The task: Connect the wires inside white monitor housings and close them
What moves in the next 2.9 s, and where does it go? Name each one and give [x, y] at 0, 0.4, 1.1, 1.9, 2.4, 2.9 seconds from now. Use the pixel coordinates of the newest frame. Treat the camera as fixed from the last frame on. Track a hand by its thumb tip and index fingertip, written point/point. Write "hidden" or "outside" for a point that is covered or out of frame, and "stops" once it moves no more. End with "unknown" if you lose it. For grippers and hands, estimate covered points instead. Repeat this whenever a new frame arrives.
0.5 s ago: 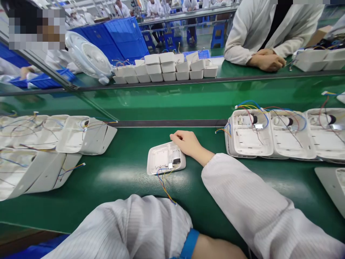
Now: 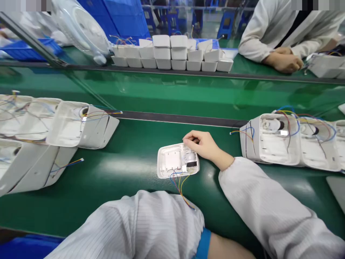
right hand: [185, 142]/[183, 143] [189, 130]/[188, 132] [187, 133]/[187, 136] [188, 133]/[188, 136] stops

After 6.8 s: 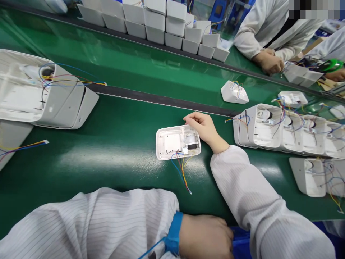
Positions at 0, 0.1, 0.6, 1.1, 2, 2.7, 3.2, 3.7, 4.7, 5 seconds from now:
white housing with colored wires: [178, 142] [178, 142] [175, 144] [173, 131] [172, 141] stops
white housing with colored wires: [234, 92] [234, 92] [234, 92] [234, 92] [234, 92] [191, 82] [184, 84] [189, 87] [237, 169] [269, 182]
left hand: outside outside outside/[219, 257] outside outside unknown
right hand: [186, 119]/[184, 121] [186, 117]/[184, 121] [185, 126]/[182, 124] [190, 118]/[187, 119] [184, 124]/[182, 125] [198, 95]/[199, 85] [192, 98]/[193, 98] [194, 100]/[197, 103] [225, 179]/[229, 172] [263, 199]/[264, 192]

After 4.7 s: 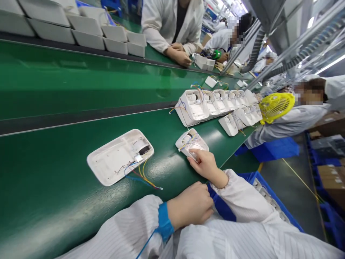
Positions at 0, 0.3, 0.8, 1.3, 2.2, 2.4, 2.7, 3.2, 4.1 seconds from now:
white housing with colored wires: [192, 145] [214, 142] [215, 131] [220, 134] [236, 122] stops
right hand: [189, 157]/[189, 151] [215, 154]/[214, 150] [210, 138]/[213, 129] [217, 140]/[224, 138] [231, 131]/[242, 123] [232, 132]/[245, 122] [231, 131]/[245, 122] [231, 131]/[244, 123] [239, 130]/[243, 125]

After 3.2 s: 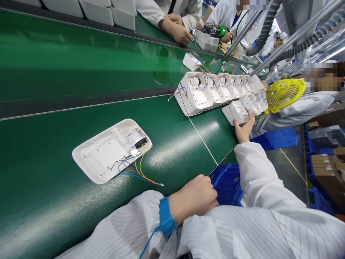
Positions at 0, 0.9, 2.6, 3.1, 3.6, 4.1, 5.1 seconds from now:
white housing with colored wires: [191, 61] [191, 61] [161, 58] [131, 53] [163, 142] [174, 156] [240, 109]
right hand: [235, 121]/[249, 113] [243, 121]/[248, 114] [147, 64]/[162, 54] [136, 71]/[141, 75] [175, 167]/[168, 158] [183, 170]/[183, 170] [240, 112]/[241, 112]

